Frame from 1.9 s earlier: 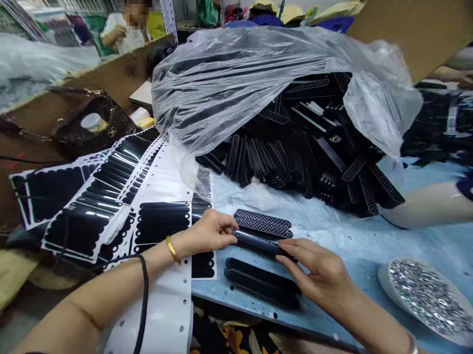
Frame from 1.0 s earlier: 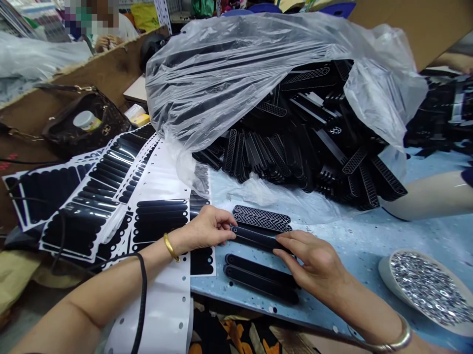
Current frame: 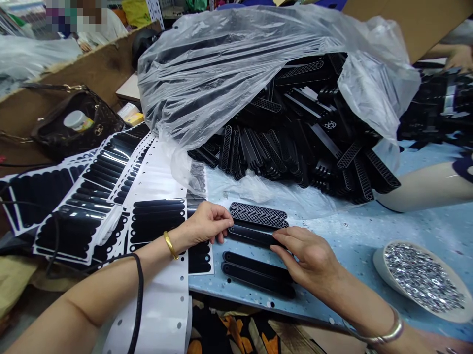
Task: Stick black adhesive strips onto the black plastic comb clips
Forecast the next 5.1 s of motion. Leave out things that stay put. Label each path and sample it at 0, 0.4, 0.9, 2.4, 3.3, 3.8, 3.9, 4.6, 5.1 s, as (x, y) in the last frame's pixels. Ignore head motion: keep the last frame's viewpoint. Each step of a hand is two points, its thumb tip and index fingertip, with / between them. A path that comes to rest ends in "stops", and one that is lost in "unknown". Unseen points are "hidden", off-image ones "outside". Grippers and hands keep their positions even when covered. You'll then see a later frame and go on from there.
glossy black adhesive strip: (253, 233) (254, 235) (254, 235) (254, 237) (269, 241) (263, 242) (264, 242) (263, 248) (263, 248)
left hand: (233, 224)/(233, 227) (237, 228)/(233, 230) (239, 229)/(233, 232) (229, 223)/(226, 227) (255, 238)/(269, 243) (251, 236)/(276, 231) (250, 236)/(274, 229) (254, 244)/(273, 232) (254, 244)/(273, 232)
right hand: (278, 242)/(268, 243) (277, 242)/(270, 244) (277, 243)/(270, 238) (312, 264)/(304, 273) (271, 239)/(274, 244) (277, 231)/(283, 251) (283, 227)/(283, 248) (285, 230)/(278, 242) (299, 234)/(291, 247)

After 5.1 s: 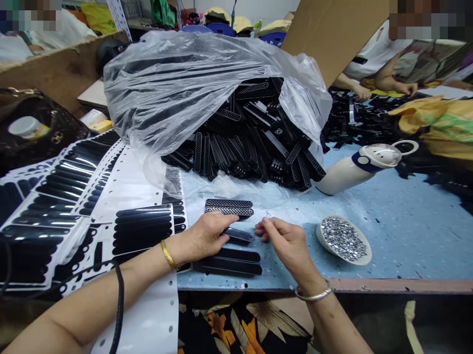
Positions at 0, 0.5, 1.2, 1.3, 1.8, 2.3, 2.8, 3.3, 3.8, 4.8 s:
glossy black adhesive strip: (234, 235) (236, 238) (228, 237) (227, 238) (228, 243) (228, 243) (217, 233) (231, 238) stops
glossy black adhesive strip: hidden hidden hidden hidden hidden hidden hidden hidden (139, 324) (119, 338)
white backing sheet with black strips: (145, 280) (145, 280) (145, 280) (145, 280) (143, 288) (142, 298) (140, 297) (143, 293) (154, 307) (146, 297)
left hand: (228, 233)/(242, 220) (236, 236)/(233, 229) (214, 223)/(203, 234) (208, 221)/(199, 233) (123, 305)/(133, 280) (113, 307)/(125, 290) (91, 304)/(91, 308) (107, 307)/(109, 314) unknown
right hand: (261, 218)/(257, 231) (251, 229)/(252, 243) (250, 231)/(254, 247) (250, 233)/(254, 249) (281, 321)/(272, 319) (159, 307)/(163, 277) (207, 224)/(212, 233) (207, 238)/(210, 248) (164, 312)/(161, 302) (135, 310)/(137, 315)

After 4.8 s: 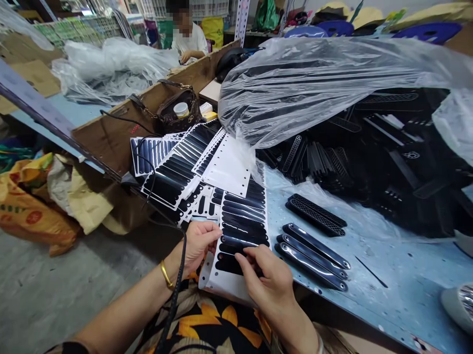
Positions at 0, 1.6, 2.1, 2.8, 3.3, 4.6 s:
glossy black adhesive strip: (231, 264) (247, 257) (395, 262) (352, 220) (336, 221) (336, 227)
white backing sheet with black strips: (238, 251) (243, 241) (231, 204) (226, 195) stops
left hand: (228, 231)/(220, 240) (262, 254)/(255, 248) (215, 158)/(213, 158) (323, 208)/(313, 209) (311, 206)/(318, 210) (292, 217)/(292, 214)
right hand: (244, 252)/(242, 257) (252, 257)/(255, 271) (423, 295)/(421, 295) (421, 244)/(381, 241) (357, 237)/(347, 240) (357, 236)/(354, 238)

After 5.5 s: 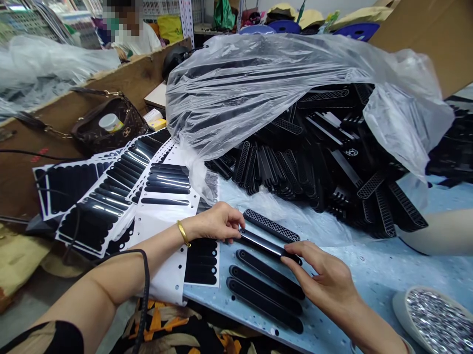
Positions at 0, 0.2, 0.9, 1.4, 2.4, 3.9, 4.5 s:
left hand: (240, 238)/(245, 233) (239, 237)/(245, 233) (242, 235)/(245, 231) (247, 227)/(247, 227) (250, 230)/(245, 231) (248, 232)/(247, 236) (253, 236)/(247, 237)
right hand: (288, 253)/(284, 251) (288, 252)/(284, 253) (287, 251)/(284, 255) (287, 253)/(282, 256) (287, 253)/(283, 259) (290, 258)/(285, 263) (290, 260)/(286, 269)

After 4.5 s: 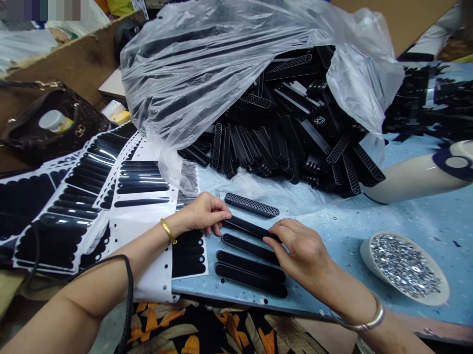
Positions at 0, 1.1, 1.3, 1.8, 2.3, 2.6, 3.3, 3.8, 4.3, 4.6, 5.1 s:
glossy black adhesive strip: (248, 228) (249, 229) (249, 229) (253, 231) (249, 230) (252, 233) (255, 236) (249, 231) (249, 242) stops
white backing sheet with black strips: (140, 222) (140, 222) (140, 222) (140, 222) (140, 222) (140, 222) (140, 222) (140, 222) (151, 243) (145, 264) (138, 308)
black lattice-patterned comb clip: (248, 230) (249, 231) (249, 231) (253, 233) (249, 232) (252, 235) (255, 239) (249, 234) (250, 245) stops
left hand: (235, 218)/(230, 220) (238, 219)/(230, 221) (237, 220)/(230, 222) (237, 219)/(230, 221) (234, 219)/(230, 220) (233, 219)/(230, 222) (255, 227)/(234, 226) (232, 221)/(223, 208) (161, 279)/(161, 233) (155, 310)/(161, 288) (121, 283)/(131, 275)
right hand: (271, 233)/(268, 243) (270, 237)/(265, 243) (270, 238)/(265, 241) (279, 242)/(273, 233) (273, 233)/(271, 241) (277, 233)/(275, 244) (264, 222)/(267, 239) (264, 221)/(269, 240) (273, 225)/(272, 231) (170, 258)/(165, 244) (161, 297)/(154, 282)

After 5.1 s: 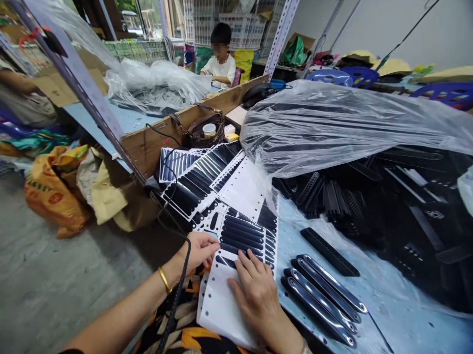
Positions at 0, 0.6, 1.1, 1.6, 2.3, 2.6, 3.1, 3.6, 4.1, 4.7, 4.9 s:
glossy black adhesive strip: (229, 263) (245, 280) (253, 246) (378, 311) (386, 315) (359, 291) (362, 288) (373, 271) (334, 262) (331, 262) (329, 261)
white backing sheet with black strips: (234, 270) (245, 283) (249, 297) (227, 235) (240, 216) (248, 207) stops
left hand: (222, 247)/(220, 246) (238, 260)/(229, 261) (265, 278)/(258, 282) (228, 190)/(228, 190) (262, 188)/(258, 182) (344, 275)/(326, 274) (351, 269)/(330, 267) (307, 241)/(311, 237) (307, 248)/(312, 244) stops
right hand: (235, 276)/(233, 262) (250, 287)/(249, 274) (261, 264)/(254, 275) outside/(431, 329) outside/(436, 353) (399, 327)/(385, 317) (393, 311)/(373, 293) (393, 292)/(381, 283) (361, 283)/(349, 276) (356, 276)/(343, 273) (354, 276)/(341, 273)

